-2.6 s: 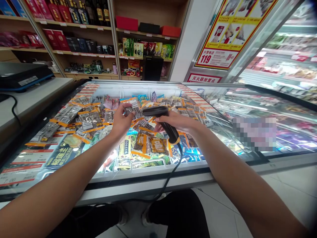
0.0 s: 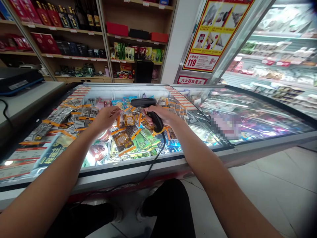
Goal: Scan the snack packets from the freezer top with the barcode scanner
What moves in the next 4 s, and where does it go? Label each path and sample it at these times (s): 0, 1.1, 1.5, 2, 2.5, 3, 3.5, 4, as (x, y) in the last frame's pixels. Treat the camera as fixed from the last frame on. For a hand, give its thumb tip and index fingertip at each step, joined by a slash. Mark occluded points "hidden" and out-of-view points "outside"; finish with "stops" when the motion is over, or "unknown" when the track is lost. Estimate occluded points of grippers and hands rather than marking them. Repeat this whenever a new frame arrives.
black corded barcode scanner: (148, 108) (145, 113) (145, 114) (145, 112) (144, 112) (144, 114) stops
orange-edged snack packet: (129, 120) (122, 117) (121, 116) (70, 111) hidden hidden hidden hidden
orange-edged snack packet: (122, 140) (122, 140) (122, 140) (122, 140) (119, 139) (108, 122) (111, 121) (68, 95)
left hand: (122, 112)/(121, 117) (114, 113)/(115, 113) (112, 110)/(114, 111) (89, 106)/(82, 106) (123, 131)/(122, 125) (114, 112)/(108, 117) (116, 111)/(112, 114) (73, 99)/(80, 102)
right hand: (145, 110)/(147, 115) (141, 117)/(143, 120) (141, 117)/(143, 120) (140, 114)/(143, 117) (140, 114)/(143, 117) (142, 118)/(140, 121) (141, 121)/(142, 124) (141, 120)/(141, 122)

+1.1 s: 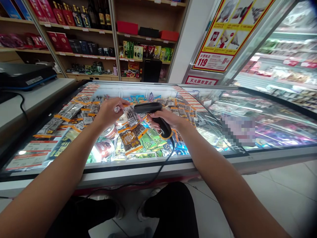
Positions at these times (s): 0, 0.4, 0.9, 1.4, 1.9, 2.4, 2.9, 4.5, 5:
black corded barcode scanner: (154, 113) (154, 114) (154, 111) (153, 111) (154, 114) (153, 117) (153, 115) (152, 116) (161, 103)
orange-edged snack packet: (130, 116) (130, 115) (80, 107) hidden hidden hidden hidden hidden hidden
orange-edged snack packet: (130, 139) (130, 139) (130, 139) (126, 138) (118, 120) (120, 119) (80, 91) hidden hidden
orange-edged snack packet: (140, 130) (140, 130) (140, 130) (140, 130) (140, 130) (140, 130) (140, 130) (114, 109) (83, 93)
left hand: (122, 111)/(123, 111) (120, 108)/(122, 109) (98, 103)/(91, 103) (131, 130)/(129, 124) (123, 110)/(116, 115) (125, 109)/(120, 112) (83, 96)/(89, 98) (117, 112)/(117, 103) (105, 105)/(100, 95)
right hand: (151, 116)/(152, 120) (150, 117)/(152, 120) (149, 114)/(152, 117) (149, 114)/(151, 117) (151, 118)/(149, 121) (150, 121)/(151, 124) (150, 119)/(149, 121) (148, 121)/(154, 124) (156, 102)/(156, 104)

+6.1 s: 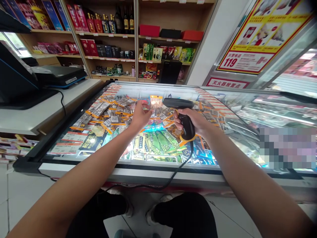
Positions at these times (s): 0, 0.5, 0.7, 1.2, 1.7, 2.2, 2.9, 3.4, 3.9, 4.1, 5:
black corded barcode scanner: (182, 111) (178, 112) (178, 112) (176, 112) (182, 108) (182, 112) (180, 118) (190, 107) (191, 116) (188, 119) (178, 114)
orange-edged snack packet: (156, 106) (125, 104) hidden hidden hidden hidden hidden hidden hidden hidden hidden
orange-edged snack packet: hidden hidden hidden (160, 117) (158, 110) (155, 109) (128, 103) hidden hidden hidden hidden
orange-edged snack packet: hidden hidden hidden hidden (174, 133) (174, 133) (174, 133) (175, 127) (150, 113) (148, 113) (124, 107)
left hand: (153, 110)/(149, 105) (132, 108)/(133, 108) (144, 113)/(145, 110) (160, 116)/(162, 118) (156, 117)/(157, 112) (155, 118)/(156, 112) (139, 110)/(138, 104) (170, 131)/(172, 132) (144, 99)/(145, 104) (144, 99)/(144, 104) (157, 116)/(154, 113)
right hand: (177, 112)/(178, 116) (173, 111)/(171, 115) (172, 111)/(170, 115) (169, 112)/(168, 113) (178, 110)/(176, 113) (175, 113)/(178, 118) (174, 118)/(173, 124) (187, 105)/(182, 111) (185, 120)/(187, 125) (184, 121)/(188, 128) (174, 114)/(173, 115)

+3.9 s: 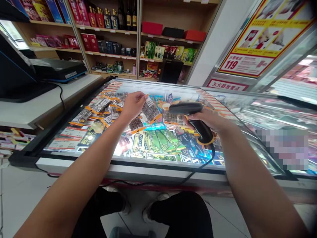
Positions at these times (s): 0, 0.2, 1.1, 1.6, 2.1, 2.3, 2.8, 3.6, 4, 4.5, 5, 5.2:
black corded barcode scanner: (192, 115) (189, 118) (180, 113) (184, 109) (184, 113) (186, 109) (176, 114) (189, 104) (184, 106) (188, 110) (186, 109) (186, 106)
orange-edged snack packet: (151, 110) (149, 111) (124, 104) hidden hidden hidden hidden hidden hidden hidden hidden hidden
orange-edged snack packet: (171, 118) (171, 118) (171, 118) (153, 101) (147, 96) (134, 92) hidden hidden hidden hidden hidden hidden
orange-edged snack packet: hidden hidden hidden hidden hidden hidden hidden (159, 108) (153, 101) (144, 95) (135, 88) (130, 85)
left hand: (146, 96)/(146, 101) (145, 97)/(146, 101) (158, 114)/(155, 111) (152, 102)/(153, 92) (146, 94)/(144, 86) (133, 94)/(135, 87) (157, 115)/(157, 115) (159, 108)/(156, 103) (156, 104)/(155, 101) unknown
right hand: (187, 118)/(189, 124) (186, 120)/(189, 127) (176, 112)/(174, 114) (179, 109)/(178, 113) (178, 113)/(179, 119) (180, 108)/(182, 115) (172, 113)/(174, 118) (185, 104)/(183, 108) (180, 109)/(180, 112) (185, 111)/(185, 117) (182, 111)/(184, 116) (180, 106)/(178, 110)

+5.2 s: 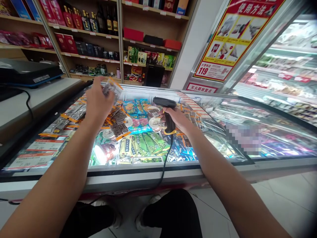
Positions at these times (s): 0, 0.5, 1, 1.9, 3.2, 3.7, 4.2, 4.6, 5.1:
black corded barcode scanner: (167, 109) (159, 118) (166, 110) (169, 111) (166, 114) (173, 108) (162, 116) (162, 114) (166, 118)
orange-edged snack packet: hidden hidden (162, 123) (162, 123) (143, 112) (132, 115) hidden hidden hidden
orange-edged snack packet: hidden hidden hidden hidden hidden (167, 121) (158, 127) (154, 129) (144, 119)
left hand: (116, 93)/(108, 81) (133, 115)/(136, 113) (148, 128)/(143, 114) (136, 125)/(135, 112) (145, 122)/(142, 104) (135, 117)/(130, 99) (153, 126)/(146, 118) (153, 129)/(148, 121) (143, 118)/(144, 107)
right hand: (162, 109)/(161, 112) (154, 118)/(156, 121) (162, 111)/(161, 115) (164, 111)/(166, 118) (162, 113)/(163, 119) (169, 106)/(172, 114) (158, 114)/(159, 121) (159, 111)/(156, 118) (163, 120)/(165, 124)

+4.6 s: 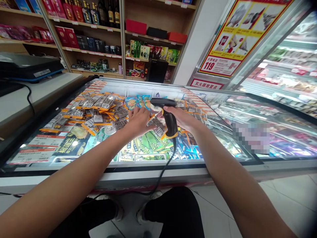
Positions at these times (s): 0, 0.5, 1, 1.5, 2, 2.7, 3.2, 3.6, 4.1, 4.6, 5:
black corded barcode scanner: (166, 110) (171, 114) (172, 112) (180, 111) (168, 114) (174, 107) (172, 112) (177, 111) (167, 111) (170, 115) (180, 109)
orange-edged snack packet: (158, 126) (147, 116) (148, 115) (121, 114) hidden hidden hidden hidden hidden hidden hidden
orange-edged snack packet: hidden hidden hidden (173, 120) (162, 123) (143, 104) (137, 102) (119, 103) (124, 110) hidden hidden
orange-edged snack packet: hidden hidden hidden hidden hidden hidden hidden hidden (158, 125) (150, 120) (133, 113)
left hand: (156, 126)/(150, 118) (146, 115)/(147, 103) (145, 115)/(146, 105) (149, 126)/(152, 121) (142, 120)/(140, 117) (140, 106)/(140, 94) (131, 103)/(131, 88) (128, 108)/(130, 98) (156, 131)/(154, 115) (150, 123)/(147, 106) (132, 113)/(136, 108)
right hand: (163, 107)/(159, 114) (167, 116)/(169, 120) (166, 113)/(168, 119) (175, 109)/(180, 115) (163, 114)/(166, 119) (169, 108)/(169, 112) (168, 113)/(169, 117) (173, 108)/(179, 117) (164, 111)/(162, 114) (166, 118)/(168, 122) (176, 108)/(178, 114)

